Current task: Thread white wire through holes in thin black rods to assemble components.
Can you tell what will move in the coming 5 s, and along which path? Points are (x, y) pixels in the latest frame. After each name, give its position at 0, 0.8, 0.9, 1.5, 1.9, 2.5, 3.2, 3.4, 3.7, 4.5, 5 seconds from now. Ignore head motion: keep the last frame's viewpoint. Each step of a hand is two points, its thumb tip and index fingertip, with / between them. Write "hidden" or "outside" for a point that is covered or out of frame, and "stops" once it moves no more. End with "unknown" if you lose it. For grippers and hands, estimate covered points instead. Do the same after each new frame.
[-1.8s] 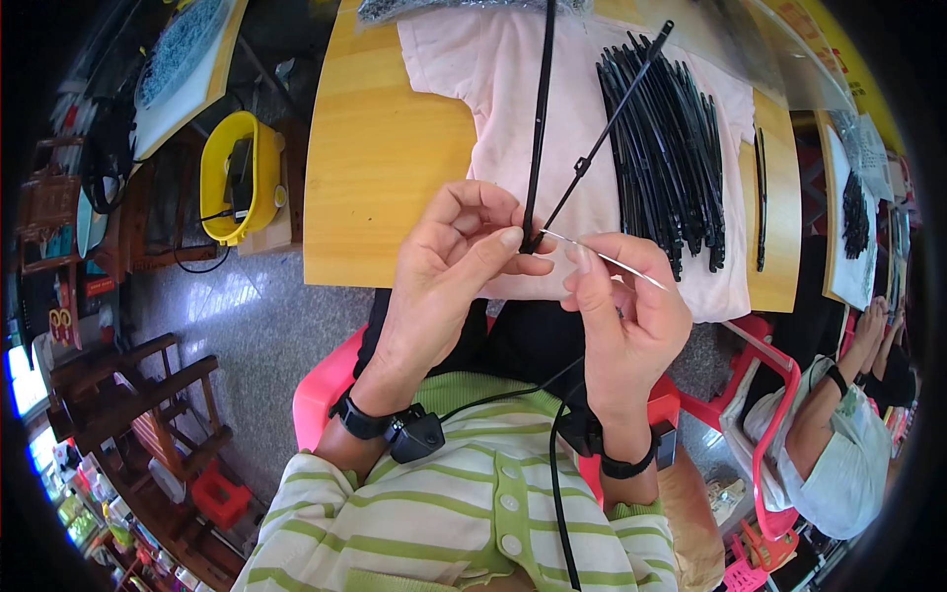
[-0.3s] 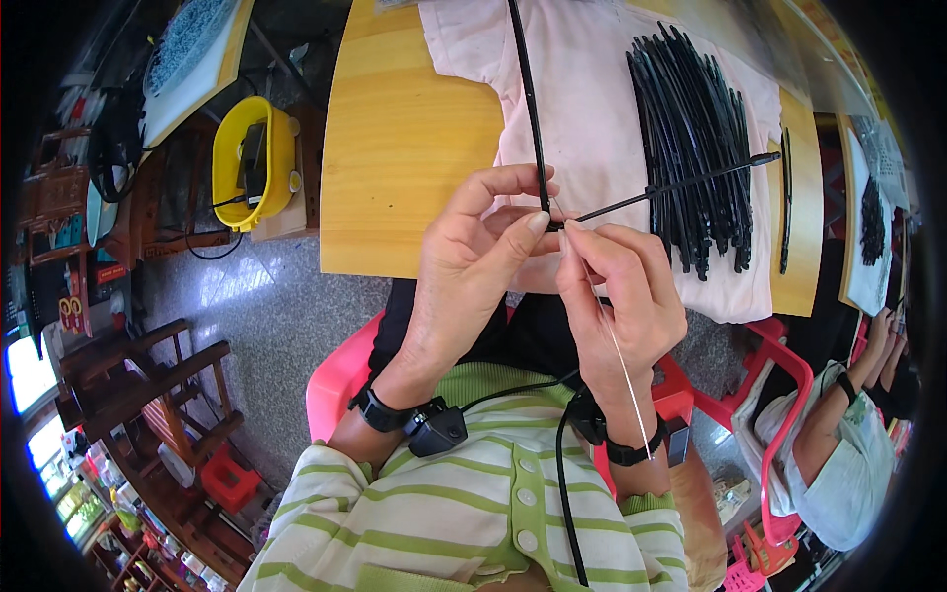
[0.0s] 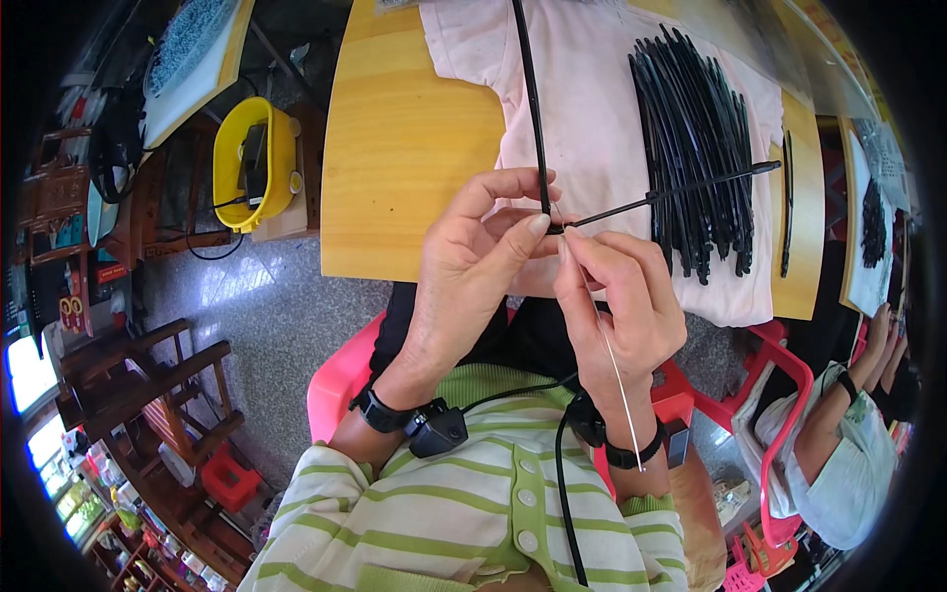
thin white wire: (607, 337) (559, 336) (559, 337) (585, 338) (625, 330) (588, 334) (587, 337) (575, 340) (633, 325) (603, 330) (594, 334)
right hand: (567, 253)/(581, 240) (556, 263)/(561, 229) (556, 264)/(561, 229) (573, 273)/(576, 241) (595, 266)/(595, 235) (571, 254)/(574, 233) (578, 276)/(575, 239) (575, 276)/(572, 238) (584, 255)/(589, 234) (569, 254)/(577, 236) (564, 252)/(574, 235)

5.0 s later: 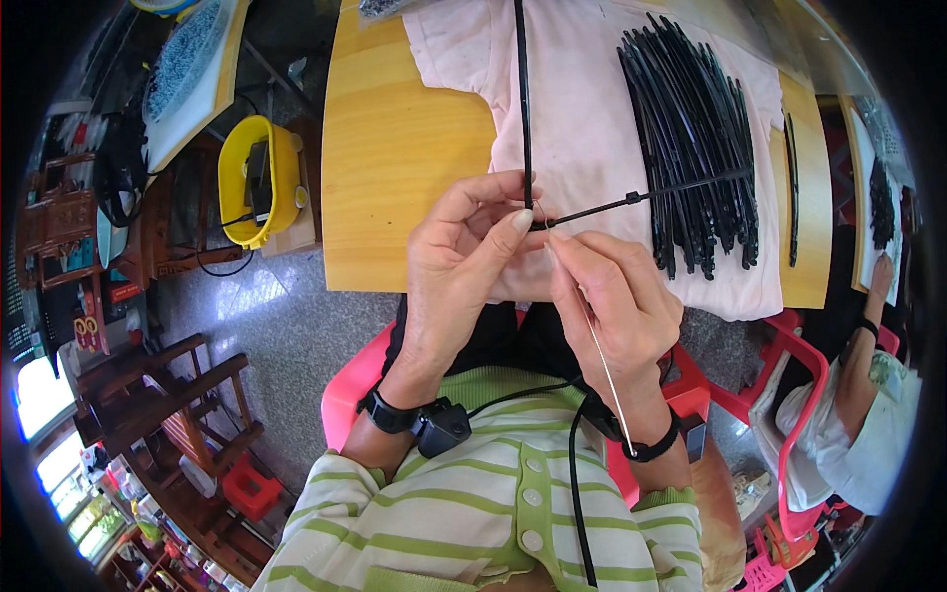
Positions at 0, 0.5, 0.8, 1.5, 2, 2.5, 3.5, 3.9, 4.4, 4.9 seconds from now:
thin white wire: (595, 337) (620, 327) (632, 331) (608, 336) (620, 331) (614, 329) (596, 337) (597, 347) (595, 347) (589, 348)
right hand: (562, 256)/(569, 239) (576, 268)/(577, 239) (577, 261)/(583, 239) (569, 262)/(572, 239) (579, 272)/(577, 240) (575, 257)/(578, 237) (571, 269)/(570, 241) (573, 281)/(570, 244) (574, 274)/(571, 240) (569, 270)/(566, 241)

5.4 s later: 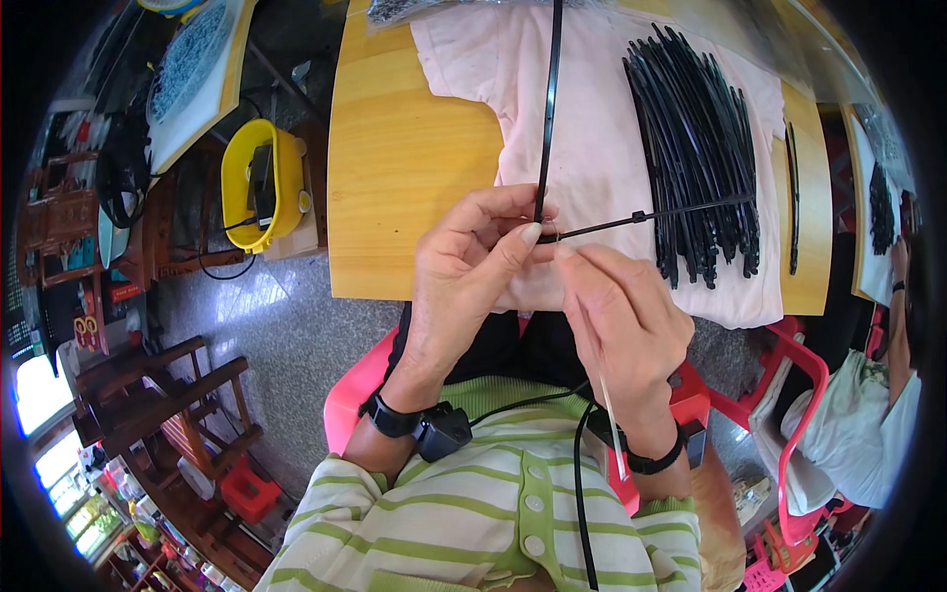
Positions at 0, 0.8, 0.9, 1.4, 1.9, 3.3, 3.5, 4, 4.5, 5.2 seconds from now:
hinged black rod: (543, 172) (533, 168) (531, 168) (528, 164) (528, 165) (523, 159) (534, 163) (555, 172) (552, 169) (580, 161)
thin white wire: (599, 363) (641, 325) (634, 324) (609, 336) (570, 344) (647, 319) (621, 251) (688, 228) (675, 208) (668, 218)
left hand: (533, 232)/(534, 193) (531, 225)/(525, 185) (530, 225)/(524, 185) (525, 222)/(523, 185) (526, 228)/(521, 192) (522, 218)/(516, 185) (525, 222)/(522, 186) (538, 238)/(544, 202) (545, 233)/(541, 217) (548, 248)/(542, 228)
right hand: (579, 284)/(577, 252) (579, 257)/(583, 241) (575, 258)/(580, 242) (559, 262)/(570, 249) (553, 264)/(565, 251) (571, 260)/(583, 242) (595, 251)/(590, 231) (620, 234)/(610, 230) (615, 237)/(608, 233) (650, 240)/(687, 218)

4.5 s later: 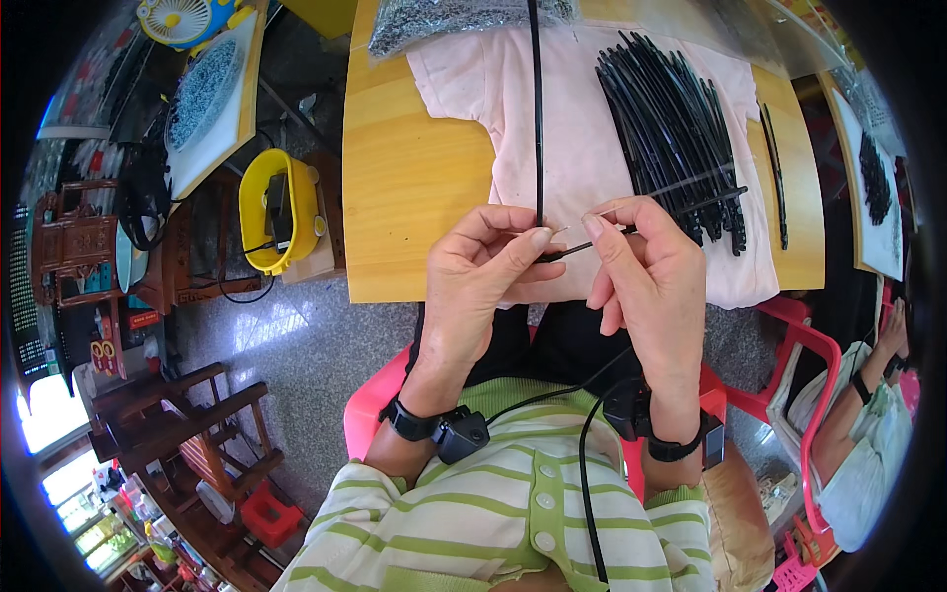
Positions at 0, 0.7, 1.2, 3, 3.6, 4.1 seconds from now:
hinged black rod: (539, 175) (562, 165) (593, 163) (615, 190) (613, 199) (615, 185)
left hand: (537, 232)/(533, 219) (541, 246)/(535, 229) (541, 250)/(537, 233) (564, 243)/(566, 228) (568, 242)/(573, 230) (559, 246)/(568, 226)
right hand: (599, 228)/(593, 226) (630, 227)/(664, 204) (624, 222)/(612, 193) (604, 234)/(600, 231) (603, 233)/(599, 234) (606, 228)/(597, 222)

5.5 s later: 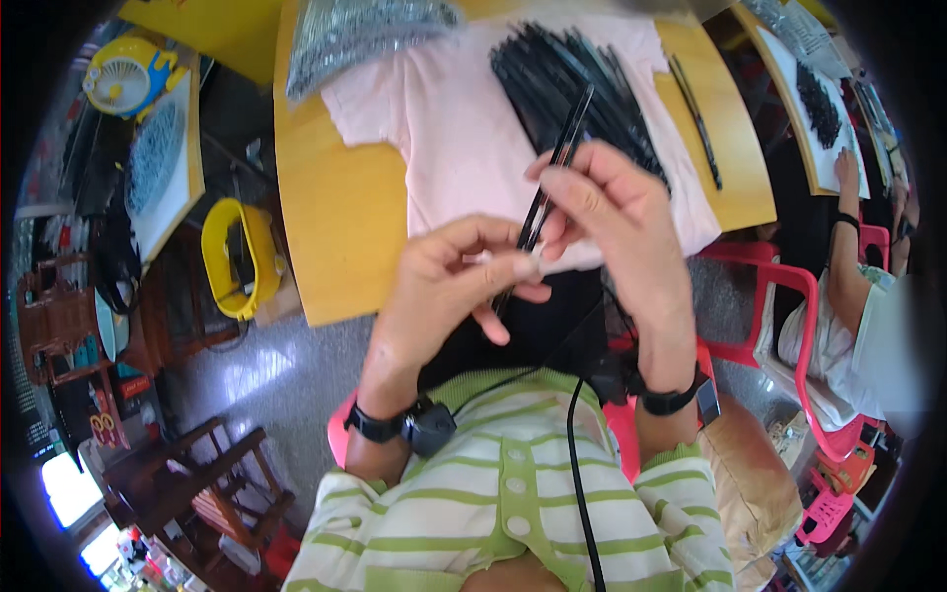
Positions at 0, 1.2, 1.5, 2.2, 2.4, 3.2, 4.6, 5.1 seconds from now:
hinged black rod: (546, 197) (473, 163) (492, 101) outside outside hidden hidden hidden
thin white wire: (556, 178) (462, 137) (482, 82) hidden hidden hidden hidden hidden
left hand: (517, 242)/(530, 240) (482, 179)/(486, 183) (503, 131)/(507, 137) (487, 141)/(508, 149) (483, 141)/(508, 155) (480, 121)/(504, 134) (494, 197)/(511, 202) (535, 206)/(547, 209)
right hand: (553, 171)/(544, 183) (519, 256)/(535, 239) (544, 196)/(563, 180) outside outside outside (563, 198)/(574, 198) (585, 179)/(601, 179)

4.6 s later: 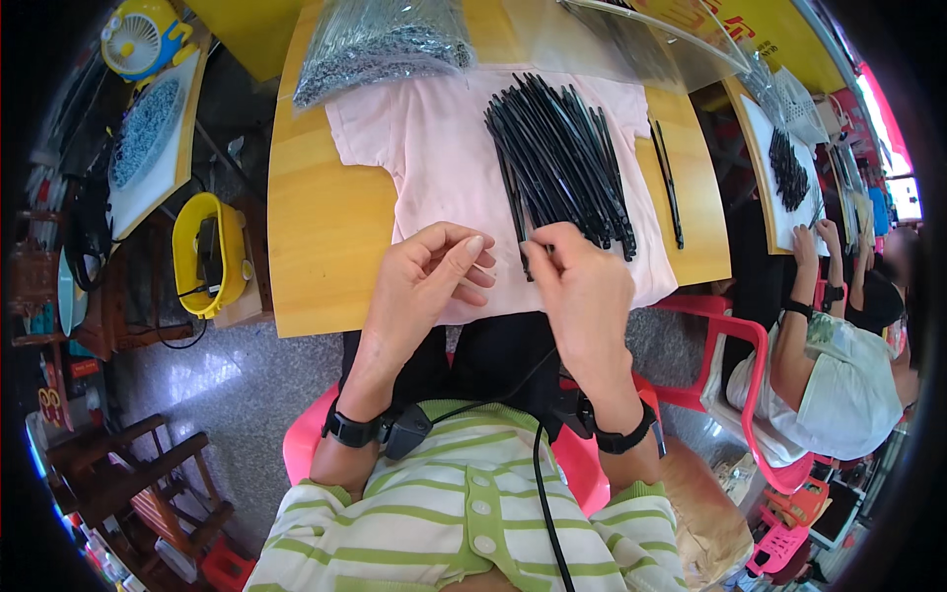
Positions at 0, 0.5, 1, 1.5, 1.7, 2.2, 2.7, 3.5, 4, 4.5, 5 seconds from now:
hinged black rod: hidden (533, 209) (579, 202) (518, 226) (543, 225) (487, 208) (444, 214) (425, 194) (408, 189) (397, 185) (435, 199)
thin white wire: hidden hidden hidden hidden hidden hidden hidden hidden (467, 72) (477, 155) (465, 232)
left hand: (476, 241)/(489, 246) (511, 253)/(520, 256) (528, 254)/(544, 250) (520, 257)/(541, 252) (537, 277)/(550, 269) (488, 294)/(502, 268) (455, 288)/(462, 249) (436, 264)/(446, 247) (415, 264)/(431, 245) (407, 250)/(423, 237) (432, 249)/(453, 240)
right hand: (537, 247)/(547, 249) (558, 232)/(572, 233) (580, 232)/(581, 234) (566, 263)/(566, 264) (562, 287)/(564, 286) (518, 283)/(514, 283) (486, 273)/(484, 274) (506, 113)/(506, 132) (474, 86)/(463, 101) (495, 202)/(489, 219) (488, 300)/(486, 310)

